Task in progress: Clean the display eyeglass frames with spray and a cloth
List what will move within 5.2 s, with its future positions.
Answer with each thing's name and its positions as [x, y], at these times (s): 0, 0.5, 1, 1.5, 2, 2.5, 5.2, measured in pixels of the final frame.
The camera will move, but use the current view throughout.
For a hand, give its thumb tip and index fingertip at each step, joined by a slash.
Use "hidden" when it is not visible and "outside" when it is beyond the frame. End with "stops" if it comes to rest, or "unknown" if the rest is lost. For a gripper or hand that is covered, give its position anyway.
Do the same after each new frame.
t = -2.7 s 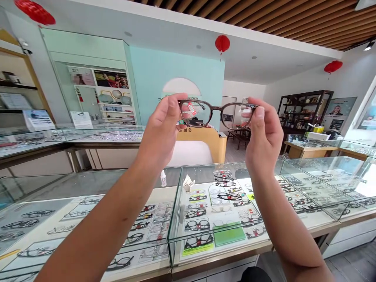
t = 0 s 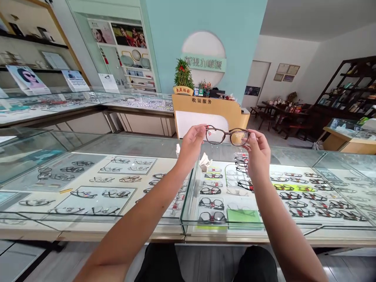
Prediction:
brown round eyeglasses: [227, 136] [216, 152] [215, 154] [212, 156] [209, 159] [210, 164] hidden
left hand: [204, 125]/[208, 127] [200, 146]/[206, 149] [201, 147]/[206, 151] [200, 146]/[207, 152] [201, 148]/[206, 156] [208, 151]/[211, 162] [250, 173]/[249, 173]
right hand: [251, 133]/[248, 132] [230, 147]/[226, 149] [228, 151]/[224, 153] [225, 153]/[222, 155] [222, 160]/[218, 157] [215, 165]/[213, 165] unknown

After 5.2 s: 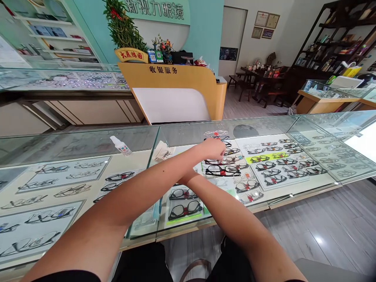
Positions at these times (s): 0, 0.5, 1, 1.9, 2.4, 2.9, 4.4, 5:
black-framed eyeglasses: hidden [224, 150] [221, 142] [162, 152] [162, 153] [165, 155] [152, 142] [161, 147]
left hand: [220, 159]/[219, 159] [218, 153]/[219, 152] [221, 142]/[219, 143] [159, 153]/[162, 154] [162, 155]/[163, 155] [164, 156]/[165, 157] [152, 147]/[154, 146] [157, 151]/[159, 151]

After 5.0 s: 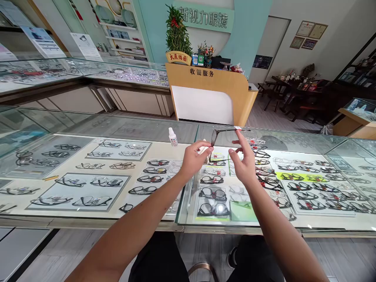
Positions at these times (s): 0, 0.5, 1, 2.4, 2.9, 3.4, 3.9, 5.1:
black-framed eyeglasses: [219, 144] [225, 145] [222, 144] [223, 150] [216, 154] [229, 147] stops
small white spray bottle: [173, 137] [173, 137] [173, 137] [197, 148] [202, 149] [210, 156] [181, 134] [173, 138]
left hand: [213, 147]/[212, 148] [220, 154]/[219, 153] [214, 148]/[212, 145] [195, 134]/[203, 153] [209, 144]/[205, 154] [219, 156]/[212, 163] [189, 136]/[187, 136] [200, 159]/[203, 160]
right hand: [231, 150]/[235, 130] [214, 159]/[213, 146] [215, 157]/[214, 152] [224, 152]/[214, 156] [218, 156]/[208, 162] [230, 147]/[220, 148] [233, 146]/[223, 147] [233, 145]/[223, 146]

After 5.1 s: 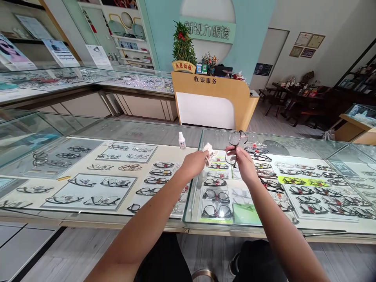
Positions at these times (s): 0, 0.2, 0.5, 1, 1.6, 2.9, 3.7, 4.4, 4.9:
black-framed eyeglasses: [234, 148] [233, 148] [227, 152] [221, 156] [220, 157] [220, 158] [220, 157] [220, 158] [217, 159]
cream cleaning cloth: [208, 151] [208, 150] [207, 148] [211, 148] [216, 148] [223, 150] [224, 150] [221, 150] [220, 152]
left hand: [205, 161]/[208, 162] [203, 157]/[206, 159] [203, 147]/[207, 147] [210, 145]/[212, 142] [217, 147]/[211, 144] [220, 153]/[213, 158] [222, 150]/[218, 154] [215, 143]/[213, 156] [217, 145]/[218, 151]
right hand: [237, 148]/[227, 149] [235, 148]/[227, 150] [229, 152]/[221, 157] [223, 156]/[215, 161] [219, 159]/[212, 165] [221, 159]/[212, 166] [221, 159]/[213, 166] [220, 159]/[213, 168] [218, 161]/[211, 170]

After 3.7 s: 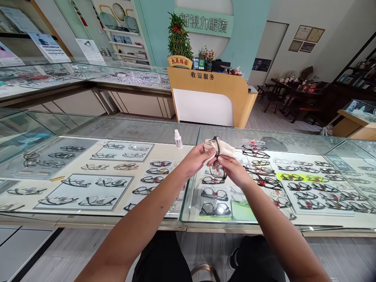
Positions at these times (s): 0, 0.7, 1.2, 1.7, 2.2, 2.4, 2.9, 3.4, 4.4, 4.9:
left hand: [218, 149]/[214, 152] [211, 141]/[209, 155] [213, 143]/[215, 149] [219, 154]/[219, 144] [210, 141]/[211, 148] unknown

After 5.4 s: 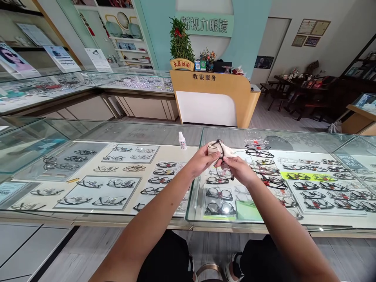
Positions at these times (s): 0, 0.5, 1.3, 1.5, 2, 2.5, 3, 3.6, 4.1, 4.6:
black-framed eyeglasses: [222, 158] [220, 158] [220, 159] [220, 157] [218, 159] [221, 158] [234, 148] stops
cream cleaning cloth: [220, 149] [219, 149] [218, 150] [218, 149] [218, 152] [220, 150] [215, 145] [226, 159] [224, 159] [228, 160]
left hand: [222, 154]/[223, 147] [221, 152]/[223, 146] [222, 152]/[222, 148] [222, 153]/[223, 146] [220, 149]/[217, 151] [219, 145]/[219, 153] [212, 141]/[214, 144] [226, 152]/[229, 158] [228, 153]/[227, 163] [234, 165]/[231, 158]
right hand: [223, 157]/[217, 166] [222, 158]/[217, 167] [221, 157]/[216, 166] [222, 157]/[217, 166] [219, 161]/[214, 170] [224, 158]/[217, 165] [238, 146]/[228, 152] [234, 148]/[224, 151] [231, 150]/[221, 153] [233, 147]/[223, 149]

